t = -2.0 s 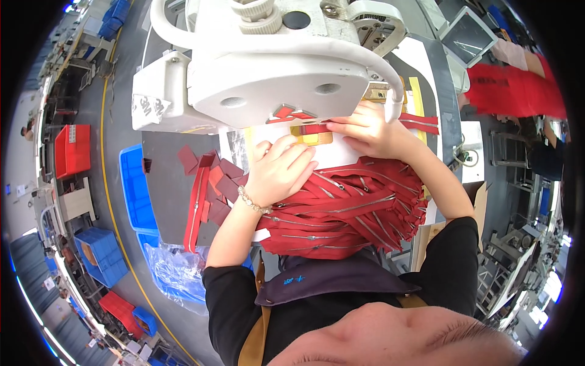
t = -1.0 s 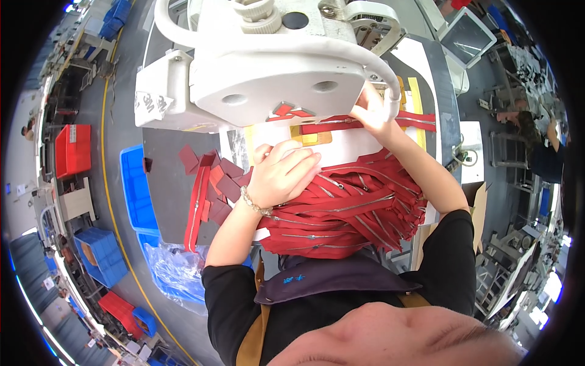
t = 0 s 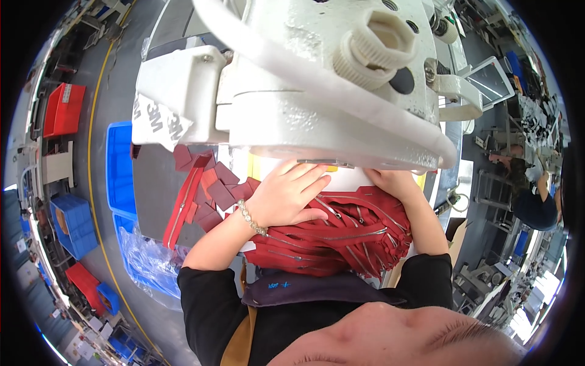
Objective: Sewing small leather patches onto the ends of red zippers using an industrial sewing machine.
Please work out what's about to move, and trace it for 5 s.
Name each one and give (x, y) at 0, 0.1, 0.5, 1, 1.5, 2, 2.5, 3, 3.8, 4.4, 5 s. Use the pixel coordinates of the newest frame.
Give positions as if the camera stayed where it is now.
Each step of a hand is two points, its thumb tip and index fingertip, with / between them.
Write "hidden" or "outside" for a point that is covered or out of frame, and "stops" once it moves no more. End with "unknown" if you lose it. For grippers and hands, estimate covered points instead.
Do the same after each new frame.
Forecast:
red zipper with metal teeth: (414, 157) (418, 158) (432, 161) (427, 160) (425, 158) (432, 161) hidden hidden hidden (420, 158) (419, 158)
left hand: (323, 216)/(325, 180) (324, 216)/(326, 180) (322, 223)/(325, 185) (317, 219)/(324, 182) (317, 220)/(324, 181) (313, 205)/(324, 179) (334, 208)/(343, 183) (309, 215)/(319, 190) (337, 241)/(348, 220) (325, 217)/(328, 183) (324, 220)/(326, 184)

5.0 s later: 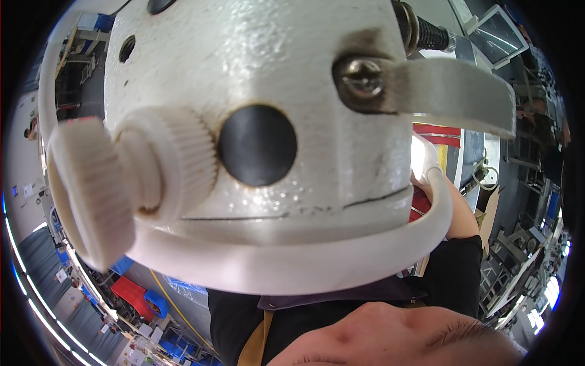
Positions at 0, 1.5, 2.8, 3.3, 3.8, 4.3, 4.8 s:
red zipper with metal teeth: (434, 135) hidden hidden (452, 148) (450, 146) (447, 143) (397, 134)
left hand: (338, 216)/(335, 178) (348, 211)/(338, 171) (295, 164)/(306, 151) (298, 167)/(308, 151) (298, 160)/(315, 146) (295, 160)/(317, 145) (301, 161)/(312, 143)
right hand: (372, 158)/(362, 143) (357, 158)/(343, 146) (348, 165)/(342, 146) (346, 163)/(338, 146) (348, 162)/(346, 148) (346, 164)/(342, 149) (337, 163)/(327, 147)

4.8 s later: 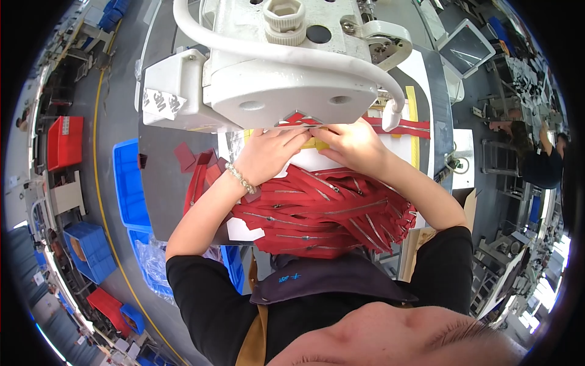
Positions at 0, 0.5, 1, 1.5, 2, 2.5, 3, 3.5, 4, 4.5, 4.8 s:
left hand: (293, 151)/(304, 135) (293, 152)/(302, 135) (292, 156)/(297, 138) (289, 157)/(297, 140) (286, 154)/(292, 134) (292, 153)/(295, 135) (299, 150)/(296, 128) (292, 151)/(290, 128) (295, 149)/(297, 130) stops

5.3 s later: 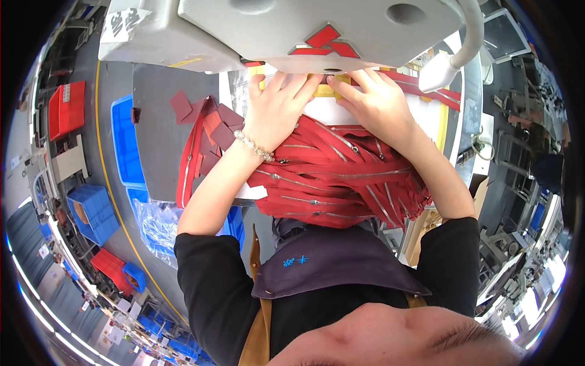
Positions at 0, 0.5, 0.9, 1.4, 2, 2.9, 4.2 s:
red zipper with metal teeth: (399, 81) (400, 82) (401, 82) (402, 82) (398, 78) (407, 71) (402, 87)
left hand: (302, 93)/(315, 75) (303, 96)/(315, 76) (303, 95)/(315, 75) (304, 95)/(316, 74) (295, 89)/(297, 70) (298, 79)/(298, 61) (310, 105)/(278, 88)
right hand: (345, 101)/(338, 82) (343, 98)/(338, 82) (344, 99)/(338, 82) (344, 100)/(337, 81) (337, 95)/(341, 88) (342, 84)/(348, 76) (348, 107)/(351, 94)

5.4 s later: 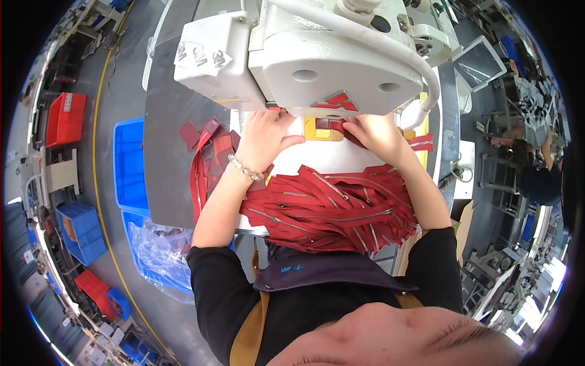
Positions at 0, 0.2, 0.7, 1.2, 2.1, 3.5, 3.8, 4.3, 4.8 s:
red zipper with metal teeth: (384, 137) (380, 141) (369, 144) (385, 141) (373, 167) (364, 162) (356, 167) (355, 166) (351, 165)
small maroon leather patch: (323, 124) (321, 123) (322, 124) (323, 124) (327, 168) (312, 175) (295, 186) (296, 193) (291, 176)
left hand: (303, 141)/(294, 115) (303, 139)/(293, 114) (304, 139)/(294, 115) (303, 139)/(298, 116) (308, 150)/(312, 136) (297, 174)/(323, 150) (282, 191)/(297, 178) (280, 198)/(274, 189) (293, 171)/(284, 167)
right hand: (347, 128)/(354, 122) (347, 121)/(352, 116) (348, 124)/(349, 123) (330, 122)/(337, 117) (336, 178)/(346, 175) (329, 182)/(325, 177) (321, 198)/(318, 193) (308, 204)/(314, 198) (305, 191)/(321, 198)

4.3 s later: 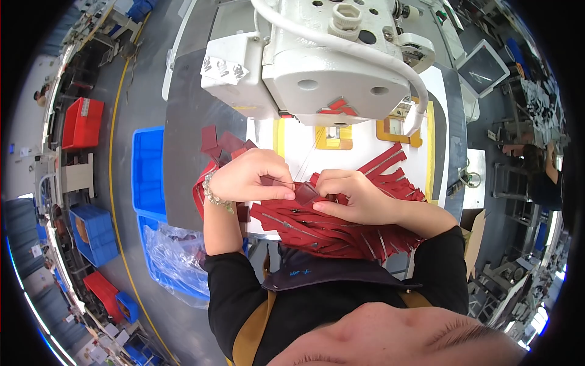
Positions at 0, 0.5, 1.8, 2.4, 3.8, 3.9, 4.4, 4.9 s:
red zipper with metal teeth: (363, 171) (359, 172) (356, 172) (356, 173) (349, 180) (348, 180) (347, 181) (352, 182)
small maroon leather patch: (305, 193) (307, 182) (310, 173) (312, 179) (306, 163) (307, 162) (308, 164) (311, 161)
left hand: (292, 201)/(287, 192) (305, 176)/(296, 172) (310, 169)/(311, 156) (313, 165)/(318, 160) (305, 151)/(304, 146) (301, 149)/(296, 149) (304, 160)/(285, 169) (309, 156)/(290, 163)
right hand: (318, 208)/(324, 202) (316, 196)/(331, 203) (315, 189)/(326, 200) (314, 188)/(326, 200) (316, 179)/(311, 186) stops

